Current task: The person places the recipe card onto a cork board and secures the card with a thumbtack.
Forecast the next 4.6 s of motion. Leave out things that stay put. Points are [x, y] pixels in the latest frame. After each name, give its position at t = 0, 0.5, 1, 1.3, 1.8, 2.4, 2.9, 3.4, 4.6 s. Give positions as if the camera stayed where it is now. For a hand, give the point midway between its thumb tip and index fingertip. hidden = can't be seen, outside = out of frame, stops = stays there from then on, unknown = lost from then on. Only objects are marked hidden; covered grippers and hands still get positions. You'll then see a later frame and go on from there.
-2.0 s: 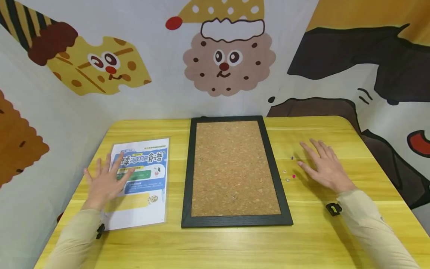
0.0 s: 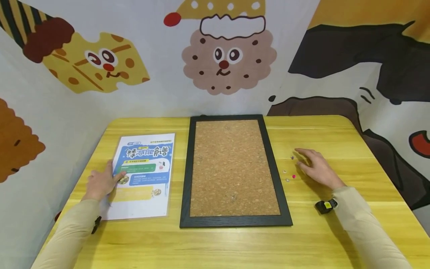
laminated recipe card: [140, 174] [140, 174] [138, 174] [141, 173] [142, 168] [137, 158] [139, 155] [135, 149] [195, 154]
purple thumbtack: [292, 158] [292, 158] [293, 159] [292, 159] [293, 158] [292, 153] [285, 147] [279, 138] [265, 131]
left hand: [117, 166] [114, 166] [110, 166] [111, 167] [110, 161] [104, 152] [105, 148] [99, 138] [160, 144]
right hand: [298, 156] [295, 157] [295, 159] [294, 159] [296, 157] [293, 153] [286, 146] [279, 139] [267, 130]

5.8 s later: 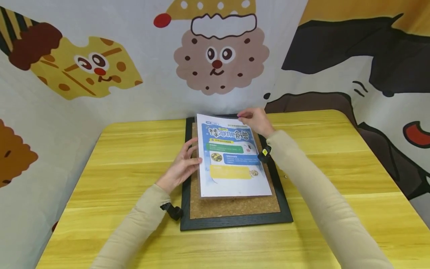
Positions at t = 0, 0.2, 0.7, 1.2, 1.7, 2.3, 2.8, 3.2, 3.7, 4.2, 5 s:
purple thumbtack: [239, 117] [236, 117] [230, 121] [228, 124] [221, 123] stops
right hand: [240, 118] [236, 119] [231, 122] [227, 124] [221, 124] stops

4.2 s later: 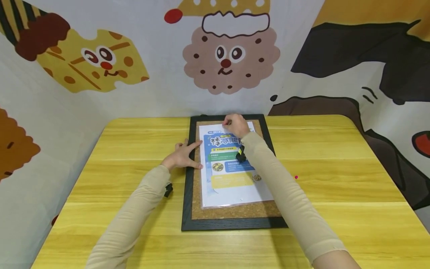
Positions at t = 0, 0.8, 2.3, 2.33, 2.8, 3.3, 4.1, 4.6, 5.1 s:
right hand: [224, 126] [224, 127] [224, 126] [224, 126] [224, 126] [225, 127] [228, 130] [235, 136] [238, 149]

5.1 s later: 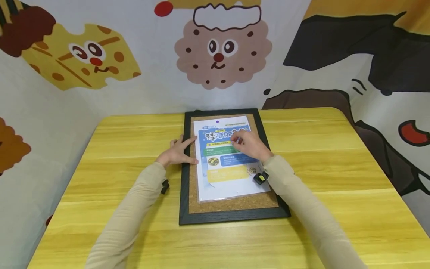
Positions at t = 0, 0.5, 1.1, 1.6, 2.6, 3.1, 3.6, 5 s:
pink thumbtack: [290, 169] [290, 169] hidden hidden [290, 169] [289, 167] [285, 162] [247, 150]
right hand: [232, 144] [235, 154] [255, 160] [274, 159] [290, 169] [289, 168] [286, 162] [247, 154]

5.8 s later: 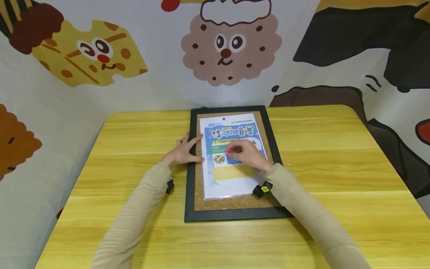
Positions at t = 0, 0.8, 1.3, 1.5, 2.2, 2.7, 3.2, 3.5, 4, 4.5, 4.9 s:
pink thumbtack: [228, 151] [209, 148] [204, 150] stops
right hand: [227, 154] [207, 152] [202, 152] [202, 152] [204, 150] [204, 152] [204, 152] [204, 153] [205, 151] [213, 154] [221, 162]

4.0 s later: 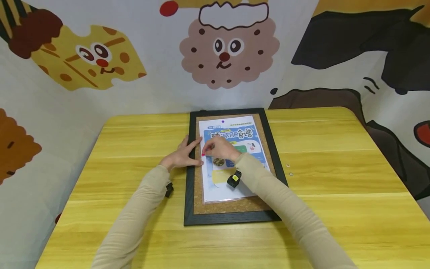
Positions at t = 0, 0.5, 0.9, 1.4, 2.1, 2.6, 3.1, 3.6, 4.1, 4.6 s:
right hand: [204, 154] [213, 156] [220, 165] [233, 174] [258, 179] [279, 170] [290, 172] [292, 174] [293, 174] [291, 171]

